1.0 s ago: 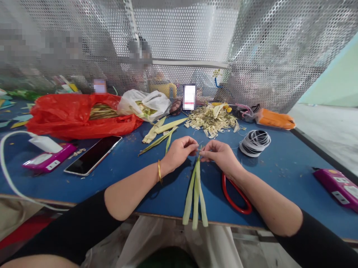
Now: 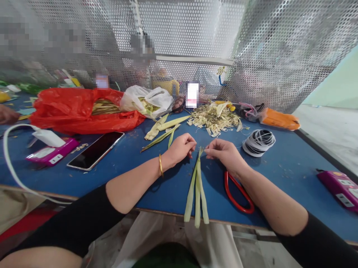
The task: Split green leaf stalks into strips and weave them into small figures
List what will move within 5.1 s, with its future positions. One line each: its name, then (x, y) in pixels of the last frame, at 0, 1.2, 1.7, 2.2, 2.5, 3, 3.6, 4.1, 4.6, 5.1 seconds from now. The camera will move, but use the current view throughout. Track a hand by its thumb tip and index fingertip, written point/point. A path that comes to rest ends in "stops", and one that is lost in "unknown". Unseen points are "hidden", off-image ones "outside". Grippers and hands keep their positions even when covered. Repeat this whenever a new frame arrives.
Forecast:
bundle of green leaf strips: (197, 184) (203, 179) (202, 180) (201, 182) (202, 184) (203, 189) (203, 188) (202, 184) (202, 184) (202, 190)
left hand: (196, 143)/(195, 145) (200, 146)/(201, 152) (201, 140)/(198, 149) (201, 143)/(197, 152) (205, 155)/(203, 153) (207, 154)/(204, 156) (205, 149)/(202, 150) (203, 153)/(200, 150) (205, 151)/(201, 151) (207, 155)/(202, 153)
right hand: (203, 150)/(211, 152) (206, 146)/(211, 147) (206, 145)/(208, 145) (206, 146)/(206, 146) (205, 144)/(207, 144) (209, 144)/(206, 140) (206, 149)/(208, 153) (203, 152)/(206, 157) (205, 149)/(205, 151) (201, 155)/(198, 155)

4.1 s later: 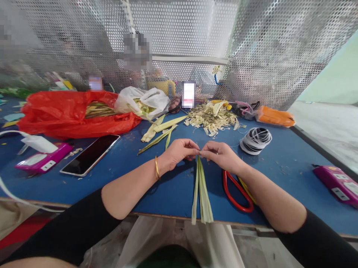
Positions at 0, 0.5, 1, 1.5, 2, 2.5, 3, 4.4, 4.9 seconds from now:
bundle of green leaf strips: (200, 185) (200, 185) (200, 191) (196, 188) (194, 187) (195, 185) (193, 182) stops
right hand: (201, 152)/(204, 157) (203, 149)/(203, 151) (199, 155)/(196, 155) (202, 151)/(201, 151) (202, 151)/(202, 151) (204, 151)/(202, 151) (205, 145)/(201, 149) unknown

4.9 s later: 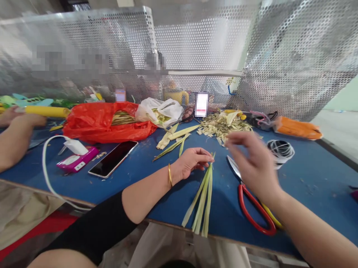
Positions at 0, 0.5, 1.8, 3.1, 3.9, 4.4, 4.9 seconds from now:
bundle of green leaf strips: (204, 193) (204, 198) (193, 188) (195, 187) (198, 180) (195, 170) (186, 155)
red and yellow handled scissors: (252, 197) (252, 197) (252, 197) (252, 197) (252, 197) (252, 197) (249, 190)
left hand: (216, 160)/(210, 158) (214, 161)/(209, 159) (210, 157)/(209, 158) (210, 153)/(204, 155) (222, 161)/(218, 161) (221, 152)/(211, 154) (208, 138)/(202, 141)
right hand: (225, 149)/(222, 138) (211, 163)/(209, 163) (211, 161)/(210, 161) (211, 159)/(215, 162) (217, 151)/(218, 155) (214, 163)/(210, 169) (262, 201)/(249, 183)

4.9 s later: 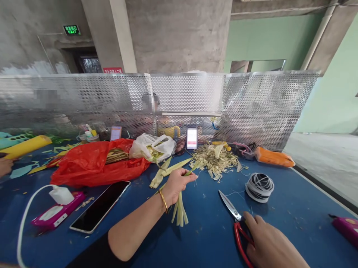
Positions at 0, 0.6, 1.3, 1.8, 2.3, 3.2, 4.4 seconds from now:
bundle of green leaf strips: (180, 195) (173, 193) (174, 192) (175, 191) (178, 191) (185, 209) (201, 190)
red and yellow handled scissors: (243, 229) (215, 222) (211, 221) (209, 219) (233, 225) (241, 215) (241, 215)
left hand: (199, 176)/(193, 179) (190, 173)/(189, 176) (189, 173)/(189, 175) (188, 175)/(190, 178) (196, 173)/(192, 177) unknown
right hand: (258, 241)/(243, 220) (230, 208)/(204, 211) (222, 199)/(196, 214) (218, 194)/(194, 209) (220, 213)/(217, 219) (193, 202)/(184, 196) (203, 187)/(203, 194)

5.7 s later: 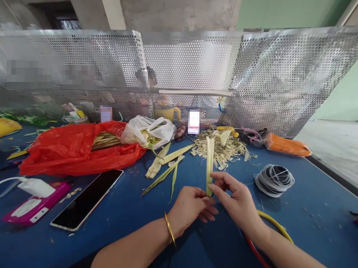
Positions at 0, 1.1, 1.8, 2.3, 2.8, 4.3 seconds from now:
bundle of green leaf strips: (210, 179) (200, 192) (199, 189) (212, 197) (210, 197) (196, 186)
left hand: (219, 197)/(216, 205) (208, 181)/(210, 188) (202, 178)/(205, 183) (215, 203)/(219, 211) (218, 199)/(219, 208) (202, 174)/(204, 178)
right hand: (212, 185)/(209, 178) (207, 201)/(202, 204) (208, 201)/(202, 199) (213, 179)/(218, 182) (216, 176)/(221, 182) (210, 180)/(213, 175)

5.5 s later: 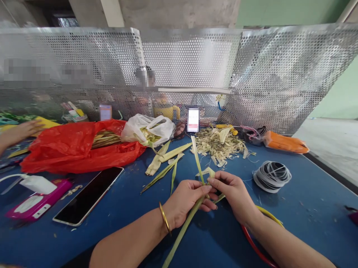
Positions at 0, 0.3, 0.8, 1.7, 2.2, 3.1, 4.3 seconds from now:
bundle of green leaf strips: (202, 190) (203, 190) (205, 201) (200, 189) (205, 185) (201, 184) (207, 192)
left hand: (213, 186)/(216, 194) (210, 186)/(214, 194) (213, 189)/(215, 207) (201, 174)/(210, 182) (204, 171)/(212, 182) (201, 170)/(205, 183) (209, 180)/(211, 199)
right hand: (209, 178)/(213, 186) (213, 173)/(223, 187) (212, 187)/(211, 190) (194, 213)/(193, 215) (208, 176)/(210, 183) (211, 187)/(202, 187) (211, 189)/(207, 190)

